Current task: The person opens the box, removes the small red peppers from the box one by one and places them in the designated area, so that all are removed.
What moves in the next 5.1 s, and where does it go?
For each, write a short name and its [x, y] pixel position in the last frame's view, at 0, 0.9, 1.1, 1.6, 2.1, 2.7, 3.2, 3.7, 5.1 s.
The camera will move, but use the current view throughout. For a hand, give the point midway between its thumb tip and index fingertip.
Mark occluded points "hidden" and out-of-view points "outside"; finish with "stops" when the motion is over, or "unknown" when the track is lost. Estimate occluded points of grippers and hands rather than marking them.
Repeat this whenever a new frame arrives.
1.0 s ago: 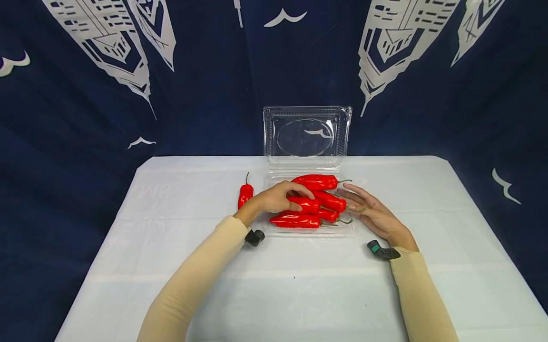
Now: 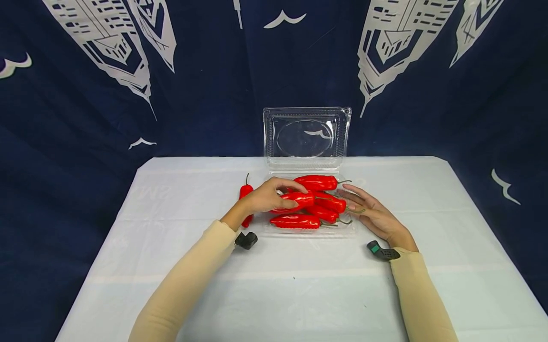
red pepper: [294, 200] [265, 192] [257, 191] [237, 187] [223, 193] [221, 203] [225, 206] stops
left hand: [308, 199] [282, 185] [275, 182] [252, 175] [237, 179] [235, 187] [237, 190] [239, 191] [237, 185]

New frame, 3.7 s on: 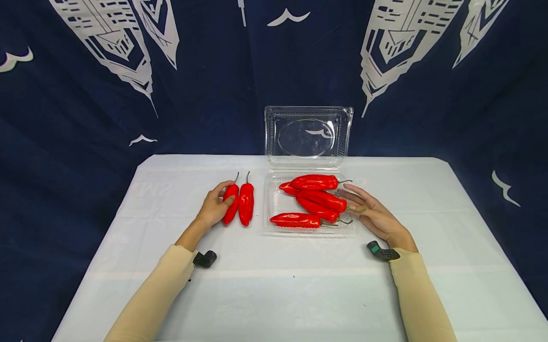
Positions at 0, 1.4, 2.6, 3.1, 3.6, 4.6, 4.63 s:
left hand: [239, 190] [238, 184] [269, 182] [289, 192] [299, 201] [312, 215] [312, 215]

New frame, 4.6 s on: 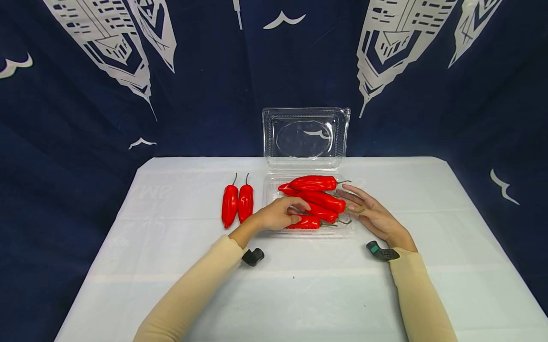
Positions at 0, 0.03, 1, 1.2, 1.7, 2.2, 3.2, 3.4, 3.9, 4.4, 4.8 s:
red pepper: [301, 223] [301, 223] [302, 223] [302, 223] [300, 221] [299, 220] [279, 204] [272, 199] [249, 189] [222, 187] [208, 192]
left hand: [311, 215] [311, 215] [312, 218] [312, 218] [311, 217] [309, 215] [289, 198] [283, 193] [258, 184] [230, 178] [216, 184]

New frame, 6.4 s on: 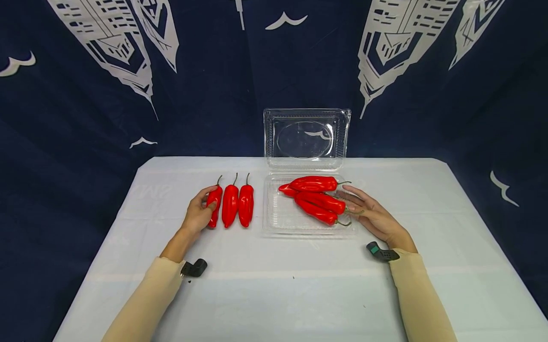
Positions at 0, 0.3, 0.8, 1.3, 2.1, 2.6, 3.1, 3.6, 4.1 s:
left hand: [222, 194] [223, 193] [225, 193] [223, 193] [223, 195] [218, 189] [230, 178] [250, 173] [276, 174]

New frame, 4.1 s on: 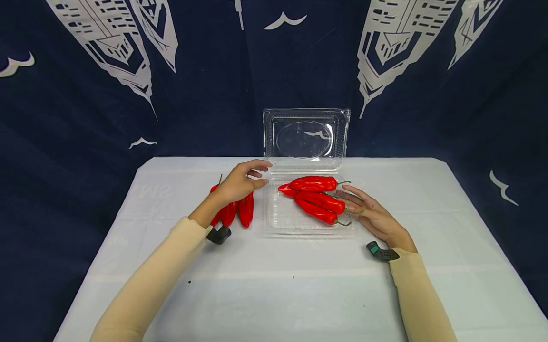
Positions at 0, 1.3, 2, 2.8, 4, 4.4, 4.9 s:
red pepper: [321, 200] [325, 202] [324, 207] [321, 211] [313, 211] [306, 206] [289, 195]
left hand: [276, 174] [333, 195] [333, 206] [334, 209] [327, 209] [321, 205] [304, 193]

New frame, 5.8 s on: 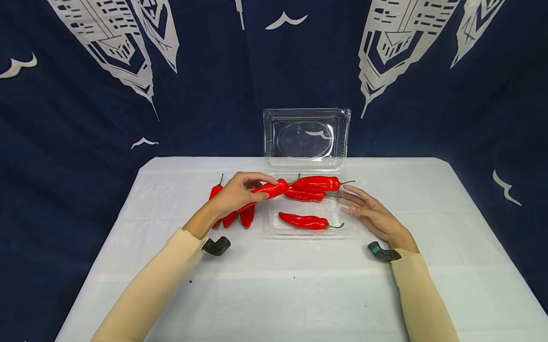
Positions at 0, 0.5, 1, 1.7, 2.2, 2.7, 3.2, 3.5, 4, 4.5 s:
red pepper: [265, 193] [247, 197] [234, 214] [228, 247] [234, 253] [239, 255] [241, 261] stops
left hand: [279, 190] [259, 195] [241, 210] [234, 235] [239, 240] [245, 242] [247, 248] [248, 247] [247, 245] [240, 234]

